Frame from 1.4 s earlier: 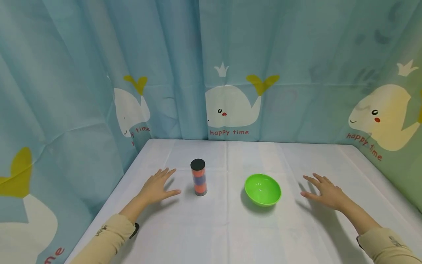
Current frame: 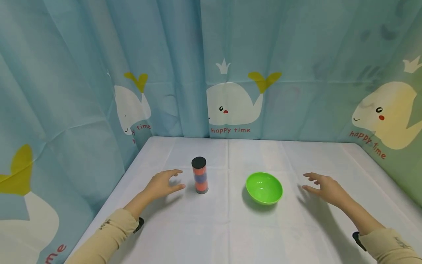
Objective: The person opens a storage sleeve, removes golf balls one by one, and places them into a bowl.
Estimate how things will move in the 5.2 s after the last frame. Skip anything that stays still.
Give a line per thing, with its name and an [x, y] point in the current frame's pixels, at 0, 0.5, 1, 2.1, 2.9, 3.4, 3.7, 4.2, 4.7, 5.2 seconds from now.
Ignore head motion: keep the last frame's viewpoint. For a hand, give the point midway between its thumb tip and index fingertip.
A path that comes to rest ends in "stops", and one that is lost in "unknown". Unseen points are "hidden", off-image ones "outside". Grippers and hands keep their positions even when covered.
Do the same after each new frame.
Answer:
clear plastic ball sleeve: [200, 177] [200, 177] [200, 177] [200, 177] [201, 177] [204, 176] [206, 174] [209, 176] [212, 178] [216, 179]
black round cap: [198, 162] [198, 162] [198, 162] [198, 162] [199, 162] [205, 160] [209, 157] [216, 160] [226, 165] [232, 171]
orange golf ball: [199, 170] [199, 170] [199, 170] [199, 170] [200, 170] [204, 168] [207, 166] [212, 168] [220, 171] [224, 175]
purple golf ball: [200, 178] [200, 178] [200, 178] [200, 178] [202, 177] [204, 175] [204, 174] [206, 176] [210, 177] [213, 179]
left hand: [183, 179] [180, 177] [183, 174] [200, 171] [204, 172] [207, 170] [210, 169] [216, 170] [223, 173] [227, 178]
right hand: [304, 183] [298, 177] [291, 176] [270, 180] [266, 177] [261, 177] [256, 176] [248, 174] [241, 173] [239, 174]

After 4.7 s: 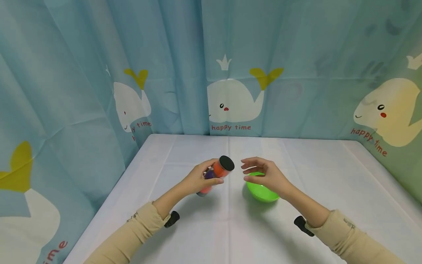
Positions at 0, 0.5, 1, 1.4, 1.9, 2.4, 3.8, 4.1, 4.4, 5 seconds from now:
clear plastic ball sleeve: [213, 176] [216, 176] [217, 178] [216, 181] [213, 183] [211, 182] [205, 177] stops
black round cap: [227, 163] [233, 169] [235, 172] [235, 176] [233, 177] [233, 172] [231, 186] [229, 193] [228, 198] [225, 205]
orange golf ball: [221, 169] [225, 173] [226, 176] [226, 179] [223, 180] [222, 178] [212, 176] stops
purple golf ball: [210, 175] [214, 177] [215, 179] [214, 182] [211, 184] [209, 183] [200, 179] stops
left hand: [223, 171] [228, 176] [229, 180] [230, 184] [226, 184] [225, 181] [214, 179] stops
right hand: [242, 171] [240, 172] [234, 172] [233, 178] [231, 180] [231, 174] [229, 187] [227, 194] [226, 199] [223, 206]

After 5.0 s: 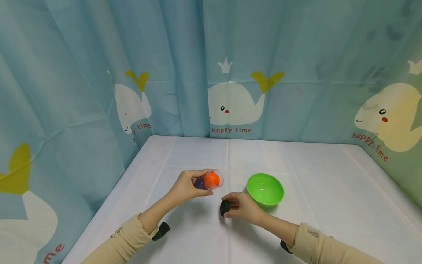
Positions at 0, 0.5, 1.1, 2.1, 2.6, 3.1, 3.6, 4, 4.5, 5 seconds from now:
black round cap: [225, 208] [224, 214] [226, 216] stops
right hand: [223, 209] [222, 214] [225, 217] [230, 221] [229, 219] [225, 210] [228, 200] [228, 197] [232, 188] [238, 179]

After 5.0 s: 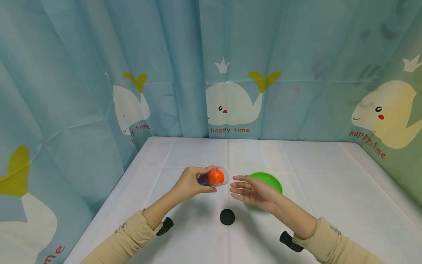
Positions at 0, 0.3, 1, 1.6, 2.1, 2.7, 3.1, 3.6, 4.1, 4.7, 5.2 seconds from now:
clear plastic ball sleeve: [208, 178] [209, 179] [207, 177] [207, 174] [208, 170] [205, 170] [206, 172] stops
orange golf ball: [216, 177] [217, 178] [219, 179] [220, 177] [222, 175] [228, 178] [230, 178] [232, 177] [234, 176] [238, 177] [242, 178]
purple golf ball: [204, 180] [205, 180] [207, 180] [209, 177] [211, 175] [214, 173] [215, 174] [208, 174] stops

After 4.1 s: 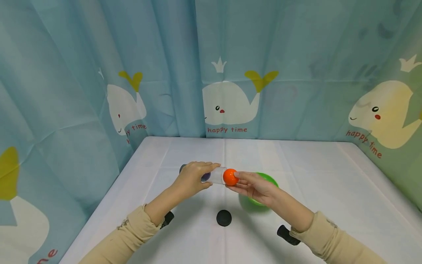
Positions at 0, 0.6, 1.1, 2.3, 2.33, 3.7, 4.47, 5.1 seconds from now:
orange golf ball: [231, 177] [235, 178] [239, 180] [249, 179] [249, 179] [253, 182] [254, 187] [253, 191]
right hand: [233, 175] [236, 175] [238, 177] [249, 178] [249, 179] [252, 184] [252, 188] [253, 192]

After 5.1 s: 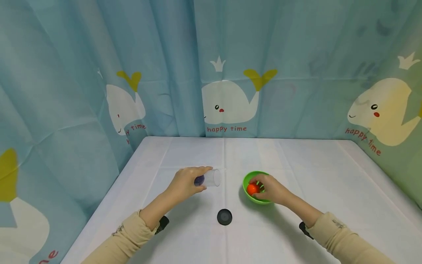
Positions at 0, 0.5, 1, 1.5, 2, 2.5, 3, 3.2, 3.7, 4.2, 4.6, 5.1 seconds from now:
clear plastic ball sleeve: [200, 178] [199, 179] [200, 179] [201, 178] [201, 177] [202, 177] [203, 177] [204, 177] [205, 176] stops
purple golf ball: [199, 180] [199, 180] [199, 180] [200, 179] [201, 179] [201, 179] [203, 178] [204, 178] [205, 178] stops
left hand: [209, 179] [209, 179] [209, 179] [210, 180] [211, 179] [211, 178] [212, 178] [214, 178] [215, 177] [217, 178] stops
right hand: [253, 191] [253, 192] [252, 191] [252, 190] [251, 186] [250, 183] [245, 177] [246, 175] [241, 173] [238, 173] [235, 174] [232, 175]

